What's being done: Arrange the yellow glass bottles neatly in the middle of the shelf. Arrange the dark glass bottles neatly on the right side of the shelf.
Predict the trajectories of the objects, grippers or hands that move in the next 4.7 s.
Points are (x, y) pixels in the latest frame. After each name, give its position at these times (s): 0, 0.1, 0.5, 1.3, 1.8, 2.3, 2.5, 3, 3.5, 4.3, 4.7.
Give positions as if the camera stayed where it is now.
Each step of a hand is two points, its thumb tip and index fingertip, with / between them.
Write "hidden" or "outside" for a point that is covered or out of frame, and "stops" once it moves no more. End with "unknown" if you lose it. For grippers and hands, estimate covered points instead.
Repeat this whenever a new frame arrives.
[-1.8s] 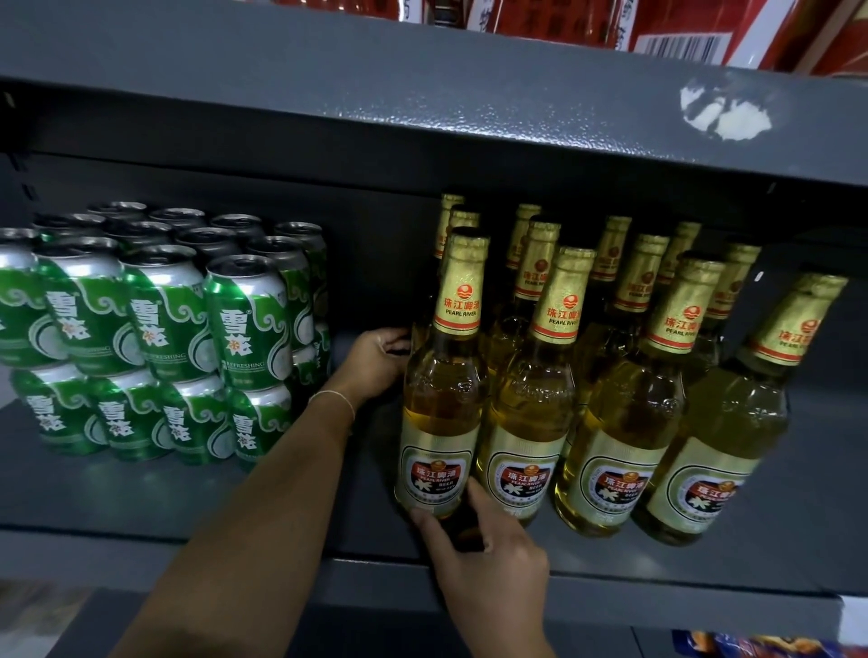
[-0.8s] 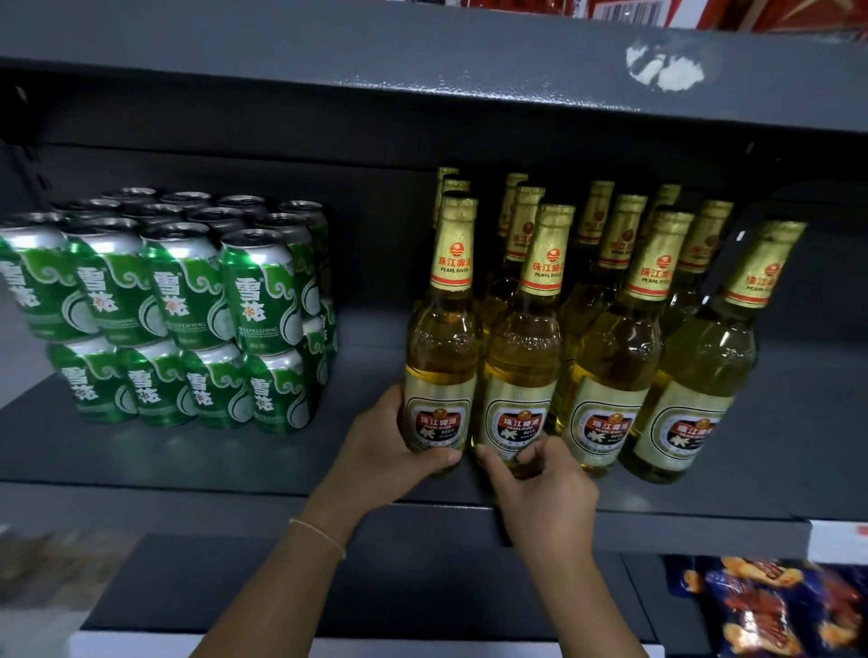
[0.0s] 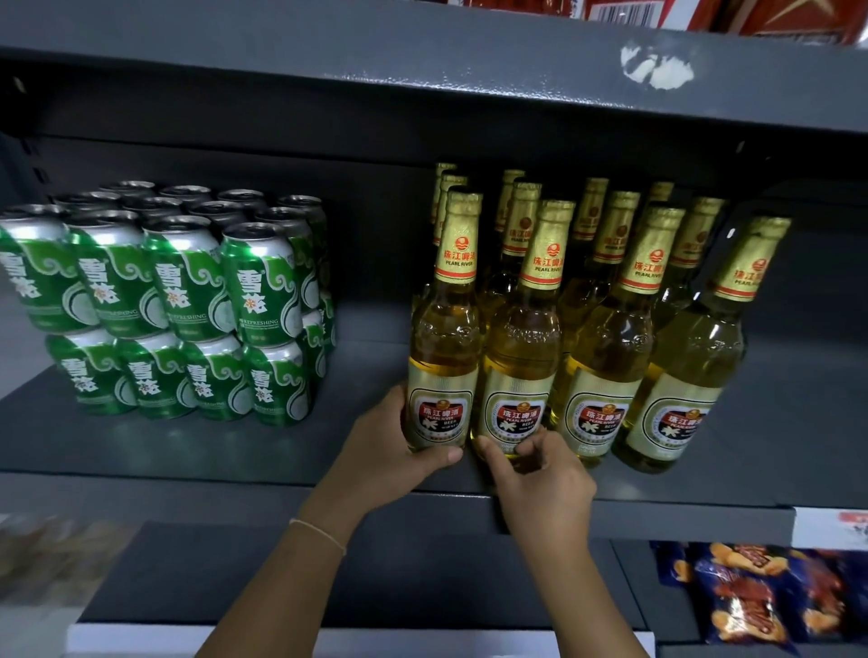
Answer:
dark glass bottle with orange cap: hidden hidden hidden outside outside outside outside outside outside (777, 337) (744, 327)
left hand: (460, 453)/(436, 394) (451, 454)/(421, 413) (550, 423)/(538, 455) outside outside outside outside outside outside (815, 348)/(790, 334) (784, 344)/(731, 333)
right hand: (485, 444)/(522, 462) (492, 449)/(524, 468) (577, 434)/(568, 439) outside outside outside outside outside outside (796, 264)/(804, 260) (754, 258)/(770, 252)

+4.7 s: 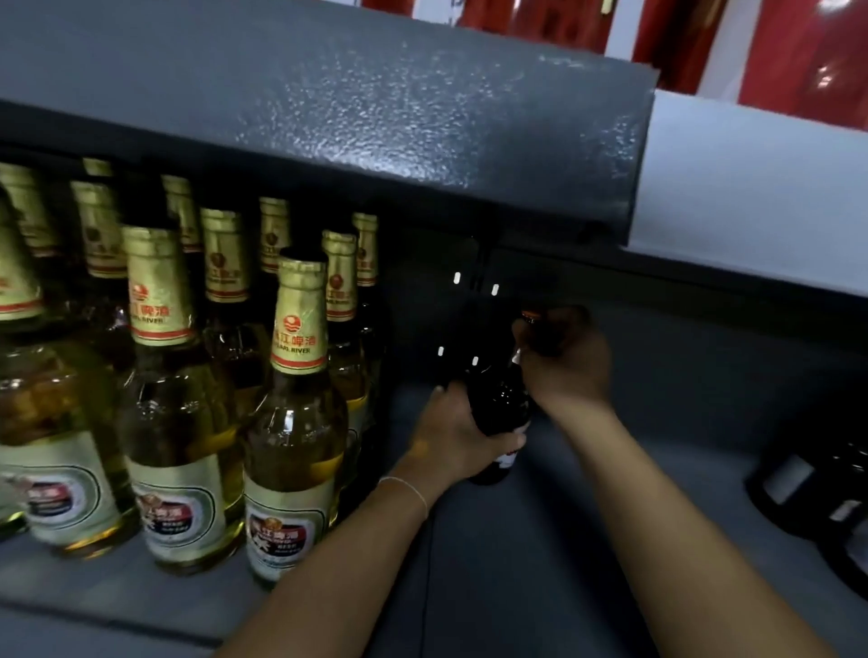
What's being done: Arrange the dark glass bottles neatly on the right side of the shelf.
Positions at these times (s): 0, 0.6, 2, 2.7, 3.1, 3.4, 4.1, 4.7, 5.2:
dark glass bottle with orange cap: (499, 407) (498, 405) (504, 381) stops
dark glass bottle with green cap: (852, 536) (852, 536) (852, 536) outside outside (769, 539) (524, 471) (505, 450) (505, 446)
left hand: (526, 436)/(495, 412) (495, 435)/(484, 406) (599, 439)/(603, 427) outside outside outside/(830, 538) (551, 542)/(530, 476) (520, 512)/(509, 462) (520, 514)/(504, 456)
right hand: (514, 323)/(532, 317) (516, 393)/(518, 369) (715, 402)/(725, 378) outside outside (852, 438)/outside (556, 385)/(590, 417) (519, 457)/(537, 401) (519, 450)/(536, 402)

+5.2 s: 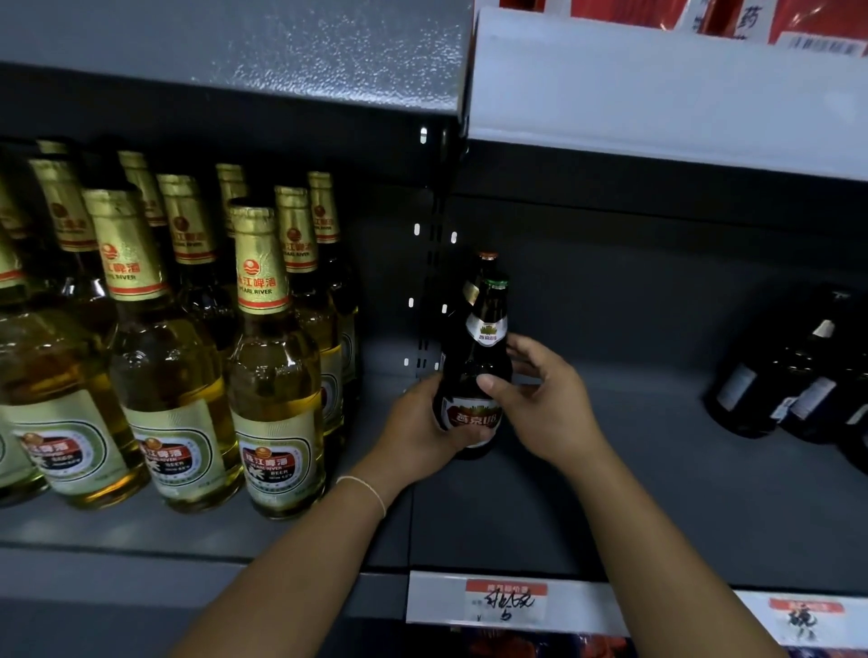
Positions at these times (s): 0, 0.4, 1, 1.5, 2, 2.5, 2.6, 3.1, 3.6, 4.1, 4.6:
dark glass bottle with blue cap: (810, 364) (810, 364) (810, 364) (784, 370) (784, 385) (664, 429) (629, 431) (509, 437) (482, 436) (483, 426) (483, 422)
left hand: (490, 434)/(472, 386) (485, 437)/(457, 416) (707, 371)/(694, 319) (795, 382)/(791, 334) (759, 411)/(732, 359) (707, 477)/(675, 400) (673, 479)/(622, 394) (533, 491)/(503, 415) (506, 486)/(482, 410) (483, 508)/(469, 442) (472, 499)/(464, 433)
right hand: (483, 377)/(497, 335) (492, 374)/(505, 341) (756, 332)/(750, 320) (815, 329)/(819, 313) (782, 314)/(791, 318) (667, 334)/(714, 358) (636, 335)/(670, 344) (515, 349)/(554, 357) (485, 360)/(512, 345) (502, 478)/(506, 415) (495, 475)/(507, 416)

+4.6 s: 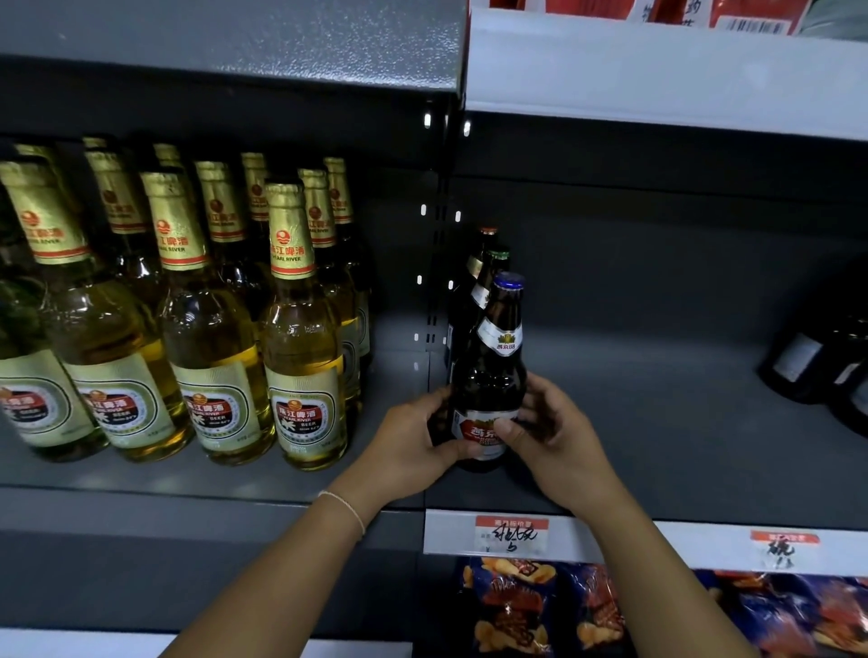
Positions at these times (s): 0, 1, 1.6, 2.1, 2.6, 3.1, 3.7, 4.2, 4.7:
dark glass bottle with red cap: outside outside outside outside (840, 431) (620, 412) (598, 376) (562, 342) (547, 323)
left hand: (479, 448)/(471, 392) (721, 386)/(720, 336) outside outside outside (644, 451)/(598, 392) (607, 415)/(545, 342) (595, 413)/(553, 370) (564, 400)/(529, 354)
right hand: (499, 427)/(510, 376) (732, 375)/(731, 349) outside outside (860, 327)/outside (628, 329)/(681, 344) (613, 404)/(611, 351) (566, 352)/(578, 314) (547, 333)/(559, 309)

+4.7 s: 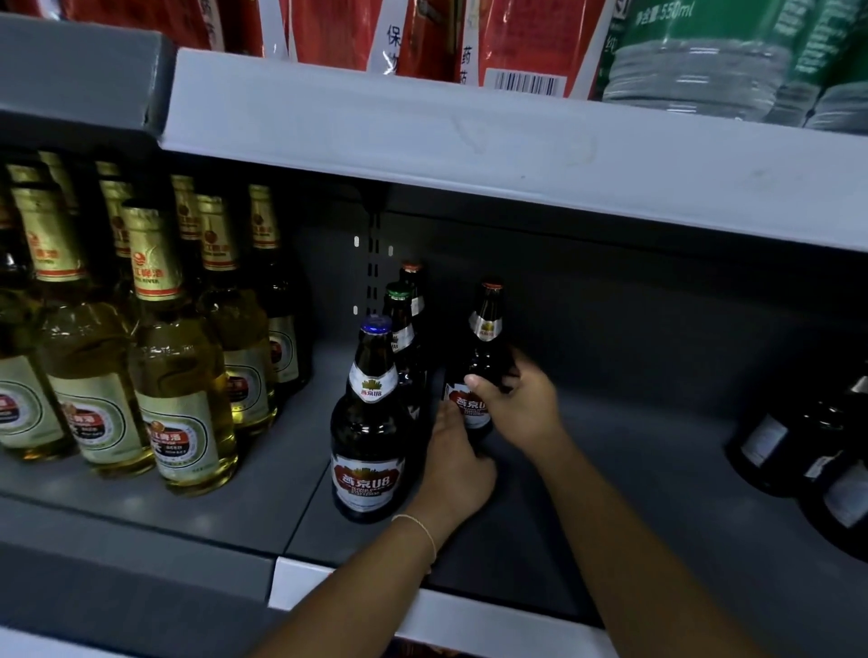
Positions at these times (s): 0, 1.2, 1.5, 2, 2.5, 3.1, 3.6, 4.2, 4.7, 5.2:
dark glass bottle with blue cap: (846, 488) (846, 488) (846, 488) (846, 488) outside (769, 483) (555, 429) (484, 413) (475, 412) (470, 402)
left hand: (474, 455)/(452, 399) (481, 453)/(456, 398) (519, 423)/(512, 379) (807, 452)/(800, 405) (867, 495)/(867, 448) (838, 564)/(784, 474) (590, 499)/(549, 424) (507, 472)/(475, 402) (477, 482)/(438, 405) (462, 492)/(439, 413)
right hand: (470, 380)/(483, 356) (473, 370)/(486, 358) (582, 368)/(592, 349) outside outside (797, 418)/(864, 445) (546, 378)/(595, 394) (474, 394)/(500, 354) (463, 397)/(494, 349) (458, 419)/(486, 364)

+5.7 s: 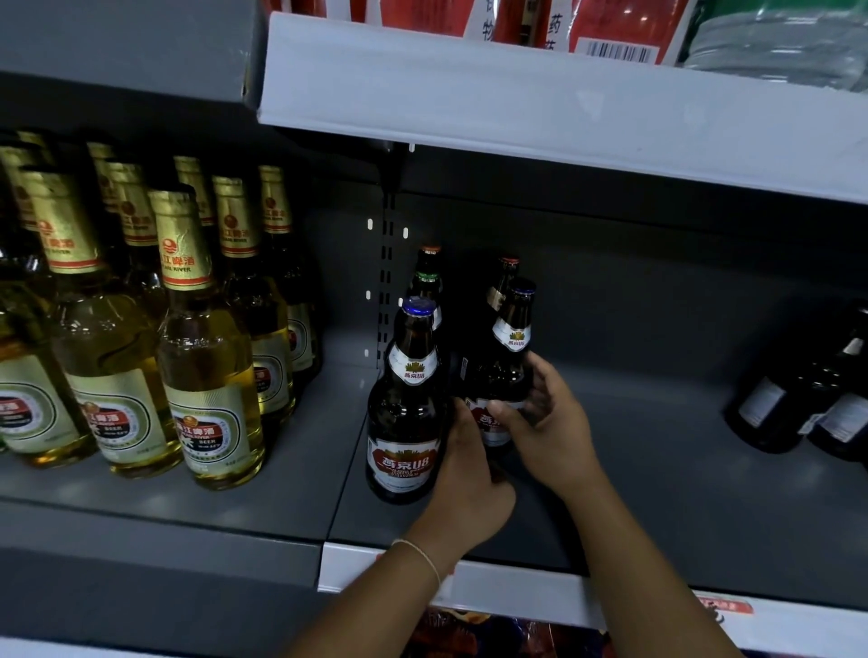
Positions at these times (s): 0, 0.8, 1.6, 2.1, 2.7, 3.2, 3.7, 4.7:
dark glass bottle with blue cap: (793, 391) (793, 391) (793, 391) (793, 391) (795, 389) (755, 431) (598, 437) (512, 431)
left hand: (493, 467)/(460, 383) (497, 473)/(462, 395) (585, 464)/(560, 393) (824, 414)/(812, 356) (810, 418)/(797, 377) (828, 504)/(788, 428) (653, 511)/(595, 440) (545, 510)/(503, 439)
right hand: (492, 409)/(522, 356) (493, 408)/(520, 355) (617, 396)/(621, 365) outside (819, 355)/(817, 339) (782, 377)/(832, 403) (619, 387)/(658, 398) (543, 457)/(548, 407)

